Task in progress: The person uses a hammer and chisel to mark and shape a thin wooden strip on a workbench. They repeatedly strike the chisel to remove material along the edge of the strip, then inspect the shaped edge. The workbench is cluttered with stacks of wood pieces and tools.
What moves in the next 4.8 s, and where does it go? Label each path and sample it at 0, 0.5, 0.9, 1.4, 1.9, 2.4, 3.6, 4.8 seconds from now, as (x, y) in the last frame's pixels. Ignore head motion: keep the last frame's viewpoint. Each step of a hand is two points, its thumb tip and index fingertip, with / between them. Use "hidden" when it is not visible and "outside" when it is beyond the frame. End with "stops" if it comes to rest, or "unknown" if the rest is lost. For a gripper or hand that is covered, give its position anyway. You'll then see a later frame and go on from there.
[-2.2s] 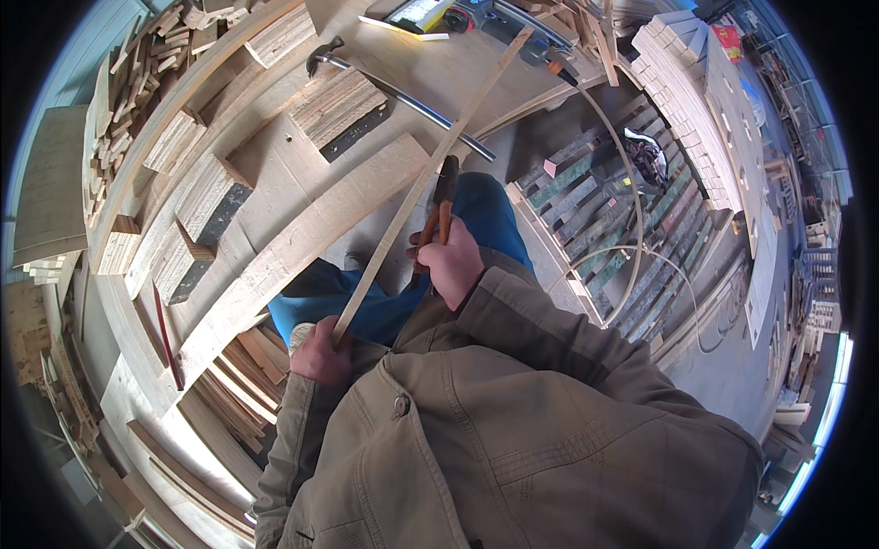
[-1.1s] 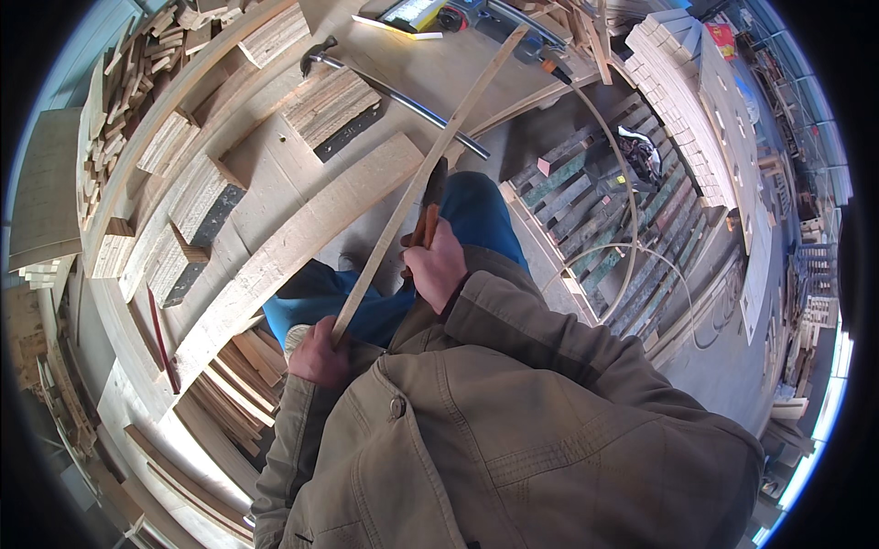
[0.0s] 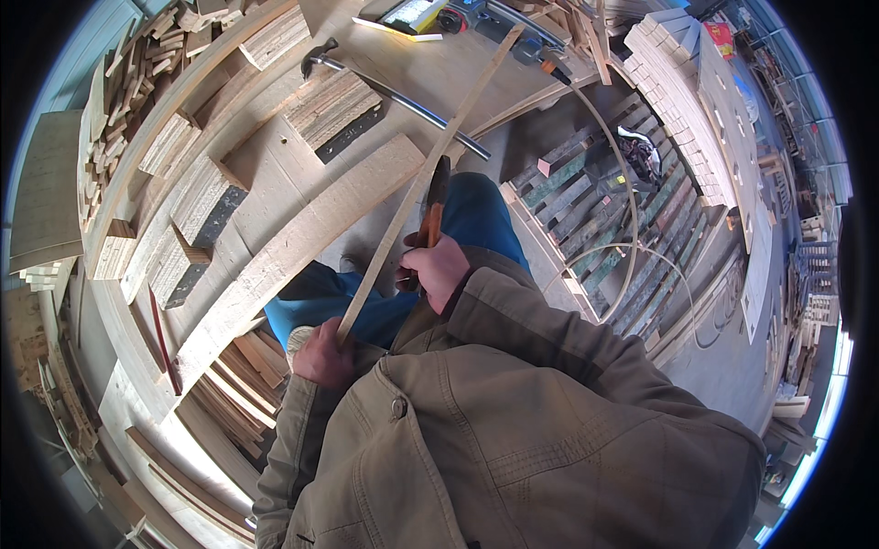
long thin wooden strip: (419, 178) (419, 177) (419, 176) (422, 176) (418, 177) (405, 191) stops
orange-handled pliers: (433, 209) (433, 203) (434, 202) (439, 200) (450, 203) (474, 220) (446, 241) (453, 230)
left hand: (351, 339)/(340, 320) (353, 341)/(343, 322) (354, 341)/(345, 322) (358, 343)/(350, 320) (344, 341)/(335, 325) (315, 350)/(305, 337) (309, 350)/(297, 331) (309, 349)/(302, 331)
right hand: (401, 256)/(407, 242) (399, 248)/(408, 228) (399, 247)/(409, 230) (404, 246)/(412, 235) (435, 256)/(442, 242) (463, 268)/(462, 255) (460, 281)/(452, 273) (479, 258)/(476, 241)

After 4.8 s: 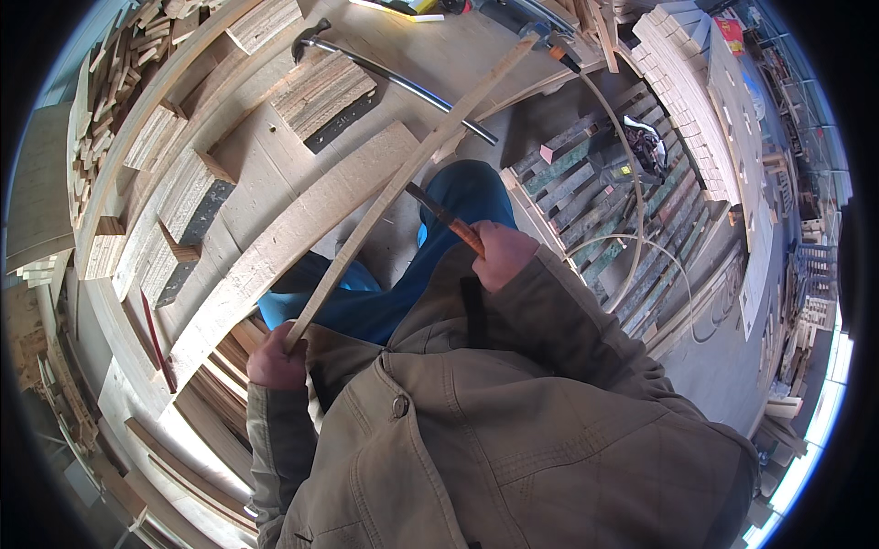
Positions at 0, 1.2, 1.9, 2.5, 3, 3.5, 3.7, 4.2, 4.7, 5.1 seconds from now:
long thin wooden strip: (398, 183) (405, 182) (415, 177) (414, 158) (415, 176) (415, 172) (415, 172) (417, 174) (420, 158) (416, 156)
orange-handled pliers: (452, 222) (457, 219) (449, 228) (442, 217) (473, 208) (466, 209) (465, 209) (467, 214) (434, 225) (444, 220)
left hand: (303, 344)/(295, 326) (318, 351)/(310, 332) (337, 344)/(327, 329) (335, 332)/(326, 316) (315, 330)/(308, 318) (323, 334)/(317, 320) (323, 336)/(319, 320) (325, 340)/(321, 322) (341, 331)/(334, 316) (338, 328)/(328, 316)
right hand: (478, 253)/(476, 234) (468, 250)/(480, 230) (444, 265)/(453, 255) (430, 259)/(439, 253) (497, 241)/(499, 219) (481, 245)/(484, 220) (482, 246)/(485, 221) (480, 243)/(484, 227) (417, 272)/(423, 263) (441, 265)/(438, 252)

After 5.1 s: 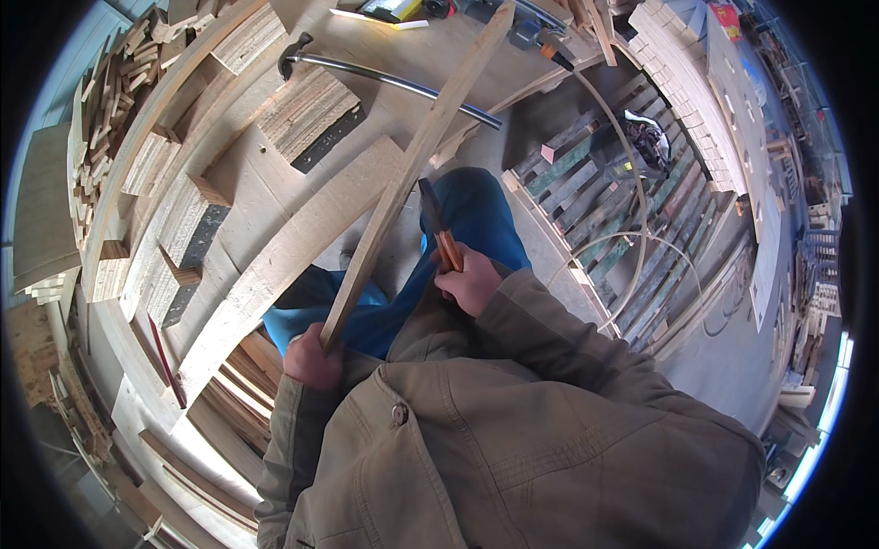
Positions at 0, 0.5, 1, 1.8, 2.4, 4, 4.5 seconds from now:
long thin wooden strip: (411, 166) (410, 173) (413, 176) (416, 179) (420, 180) (430, 183) (422, 170)
orange-handled pliers: (441, 231) (470, 210) (465, 212) (468, 214) (471, 214) (472, 221) (450, 225)
right hand: (440, 277)/(436, 263) (477, 250)/(477, 239) (482, 247)/(482, 227) (485, 249)/(490, 233) (487, 246)/(492, 234) (473, 247)/(483, 236) (435, 259)/(446, 258)

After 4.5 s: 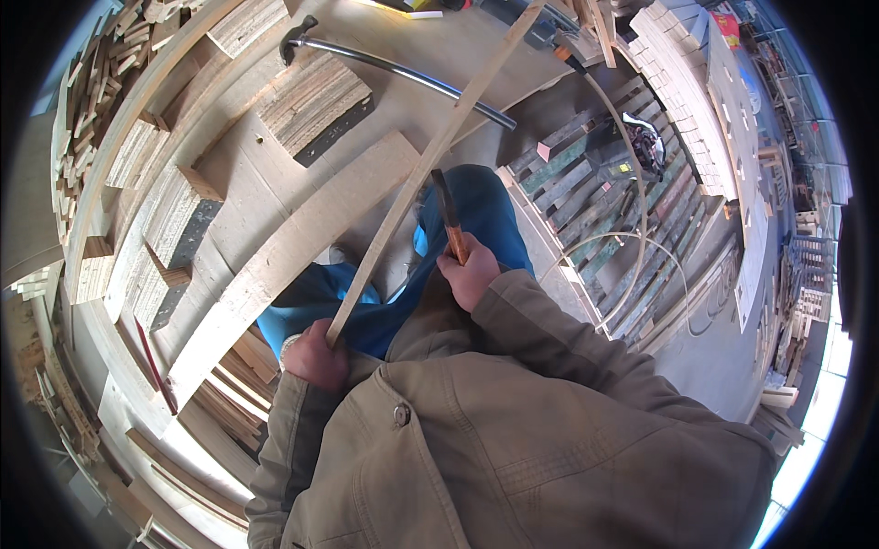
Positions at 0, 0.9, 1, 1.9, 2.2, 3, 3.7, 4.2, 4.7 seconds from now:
orange-handled pliers: (452, 224) (466, 219) (469, 219) (459, 234) (460, 235) (462, 235) (464, 236) (456, 241) (449, 238)
left hand: (340, 341)/(334, 325) (337, 341)/(327, 323) (337, 340)/(327, 322) (337, 337)/(328, 316) (336, 336)/(328, 316) (336, 336)/(332, 316) (336, 339)/(333, 315) (336, 333)/(332, 315) (345, 325)/(339, 307)
right hand: (436, 258)/(447, 257) (459, 257)/(457, 243) (464, 254)/(461, 241) (472, 266)/(480, 251) (473, 264)/(485, 255) (473, 266)/(487, 252) (471, 267)/(481, 250) (457, 275)/(468, 261) (440, 273)/(450, 269)

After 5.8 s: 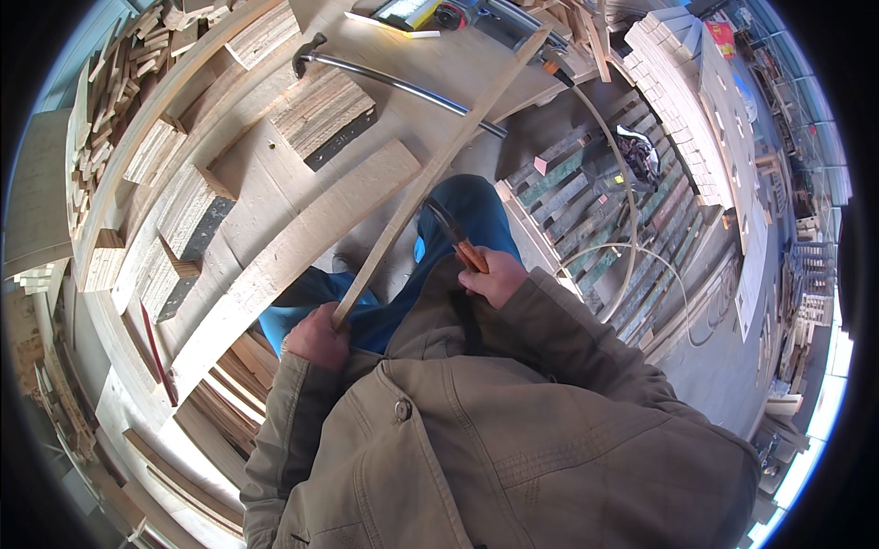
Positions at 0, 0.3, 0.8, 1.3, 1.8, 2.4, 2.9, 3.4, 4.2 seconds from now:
orange-handled pliers: (459, 242) (453, 237) (444, 218) (432, 210) (435, 206) (472, 214) (464, 216) (457, 219) (472, 209)
left hand: (344, 325)/(339, 309) (357, 326)/(353, 307) (369, 331)/(364, 300) (367, 331)/(364, 299) (378, 334)/(371, 299) (359, 332)/(358, 306) (360, 333)/(357, 306) (362, 335)/(357, 314) (355, 340)/(355, 319)
right hand: (458, 274)/(461, 263) (440, 268)/(440, 269) (422, 244)/(417, 244) (400, 261)/(400, 238) (404, 252)/(413, 235) (463, 269)/(464, 246) (460, 269)/(450, 246) (464, 263)/(463, 228) (471, 253)/(469, 232)

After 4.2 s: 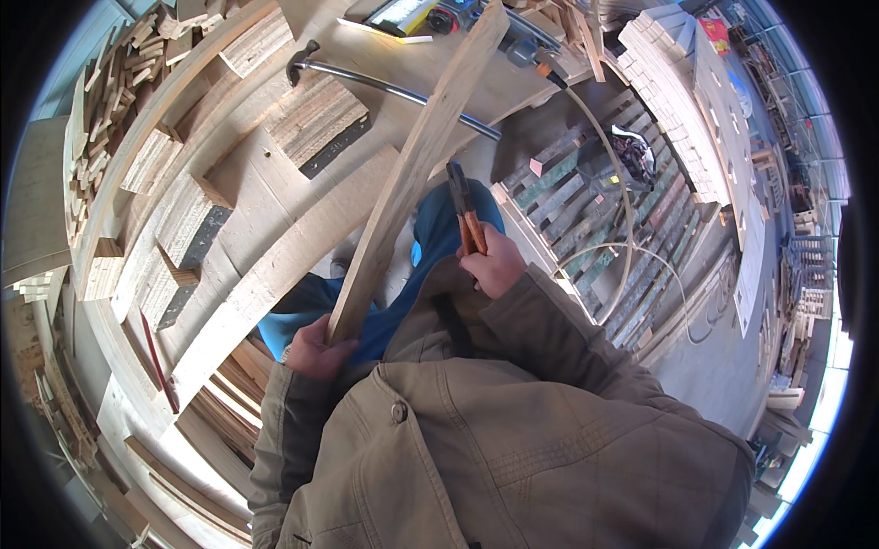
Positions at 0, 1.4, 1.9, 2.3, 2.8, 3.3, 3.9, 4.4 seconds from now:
long thin wooden strip: (412, 170) (368, 199) stops
orange-handled pliers: (467, 213) (445, 193) (439, 206) (457, 188) (468, 173) (425, 249) (452, 188) (446, 197)
left hand: (353, 345)/(353, 325) (280, 355)/(281, 350) stops
right hand: (466, 257)/(465, 236) (462, 241)/(455, 188) (462, 254)/(450, 201) (471, 237)/(466, 183) (473, 236)/(469, 183) (460, 295)/(442, 242) (471, 239)/(467, 186) (458, 247)/(457, 195)

